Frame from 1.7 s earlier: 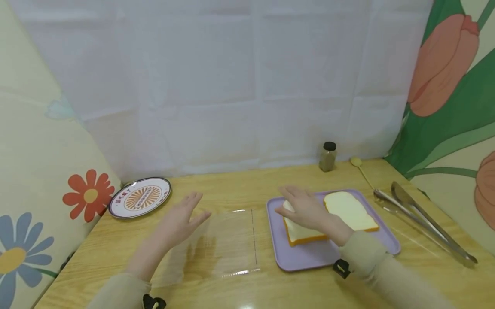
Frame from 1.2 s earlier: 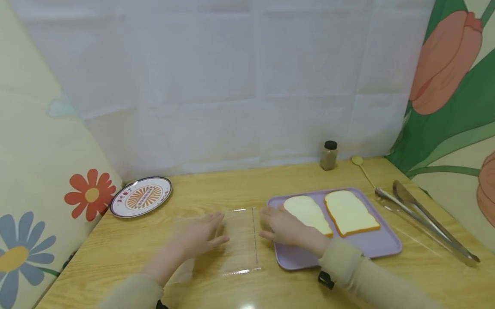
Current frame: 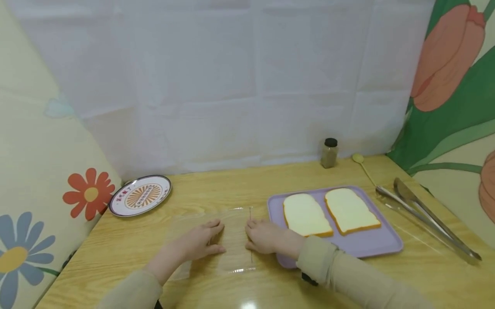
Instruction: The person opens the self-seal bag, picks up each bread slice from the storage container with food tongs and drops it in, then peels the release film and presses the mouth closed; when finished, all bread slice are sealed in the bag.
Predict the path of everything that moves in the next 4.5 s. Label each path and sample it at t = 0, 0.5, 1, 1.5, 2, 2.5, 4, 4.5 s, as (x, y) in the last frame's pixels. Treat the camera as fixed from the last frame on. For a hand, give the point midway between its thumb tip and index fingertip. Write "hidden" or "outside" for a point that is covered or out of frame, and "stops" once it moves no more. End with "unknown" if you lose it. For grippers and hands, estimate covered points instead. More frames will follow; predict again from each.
clear plastic self-seal bag: (212, 242) (212, 242) (212, 242) (212, 243) (211, 242) (211, 242) (209, 233) (209, 235)
left hand: (209, 234) (209, 234) (205, 240) (206, 241) (206, 237) (205, 231) (199, 219) (202, 220)
right hand: (230, 234) (230, 235) (230, 235) (230, 235) (230, 234) (230, 234) (224, 232) (216, 225)

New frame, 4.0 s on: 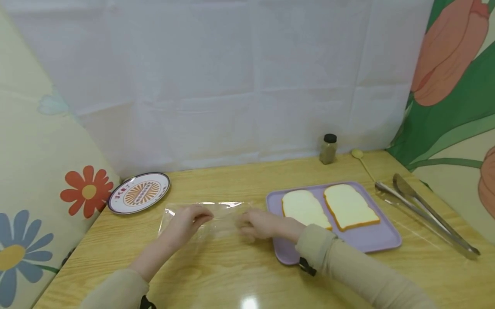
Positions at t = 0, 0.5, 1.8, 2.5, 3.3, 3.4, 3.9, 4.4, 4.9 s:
clear plastic self-seal bag: (207, 230) (207, 232) (209, 238) (210, 232) (209, 241) (209, 240) (210, 238) stops
left hand: (198, 217) (201, 217) (195, 227) (195, 217) (191, 233) (189, 229) (192, 221) (185, 231) (183, 231)
right hand: (223, 229) (215, 222) (214, 233) (206, 231) (213, 238) (214, 236) unknown

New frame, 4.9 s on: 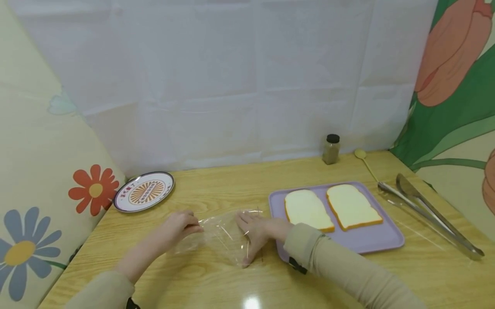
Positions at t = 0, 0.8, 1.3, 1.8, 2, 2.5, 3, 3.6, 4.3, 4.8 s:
left hand: (187, 229) (180, 229) (178, 229) (176, 227) (188, 220) (213, 230) (208, 222) (209, 218) stops

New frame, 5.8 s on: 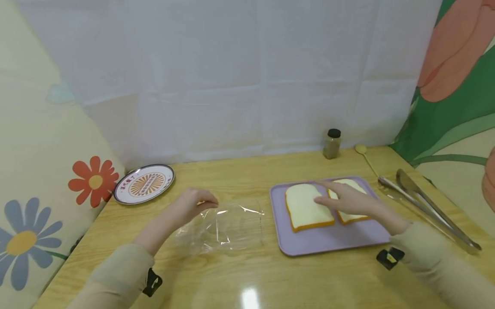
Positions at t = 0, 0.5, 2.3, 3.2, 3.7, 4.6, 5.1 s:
metal food tongs: (426, 209) (426, 209) hidden (433, 243) (426, 252) (405, 250) (402, 243)
right hand: (297, 189) (366, 185) unknown

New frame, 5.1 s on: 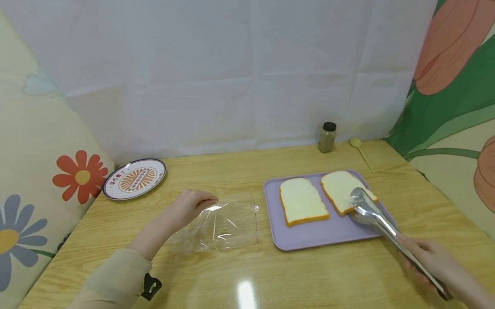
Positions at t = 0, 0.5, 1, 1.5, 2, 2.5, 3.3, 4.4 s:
metal food tongs: (396, 238) (383, 222) (377, 217) (379, 219) (386, 217) (360, 215) (319, 215) (315, 205)
white bread slice with orange crust: (348, 191) (349, 192) (349, 191) (348, 192) (350, 189) (316, 195) (274, 214) (273, 212)
right hand: (379, 248) (368, 231) (362, 224) (361, 223) (368, 221) (350, 224) (309, 221) (305, 207)

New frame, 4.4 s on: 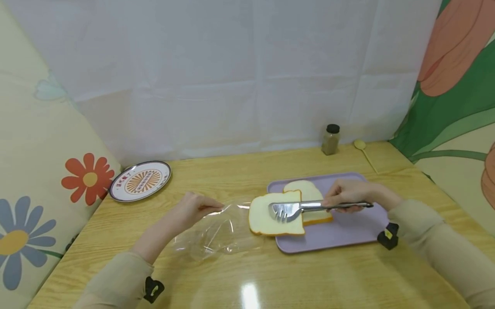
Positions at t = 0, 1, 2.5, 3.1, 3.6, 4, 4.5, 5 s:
metal food tongs: (319, 207) (297, 216) (290, 216) (286, 219) (281, 218) (280, 219) (274, 220) (270, 219)
white bread slice with orange crust: (277, 214) (255, 223) (247, 222) (243, 225) (238, 223) (237, 224) (232, 225) (228, 223)
left hand: (206, 208) (205, 203) (214, 207) (215, 208) stops
right hand: (309, 209) (290, 217) (280, 218) (278, 220) (275, 220) (273, 221) (268, 222) (263, 221)

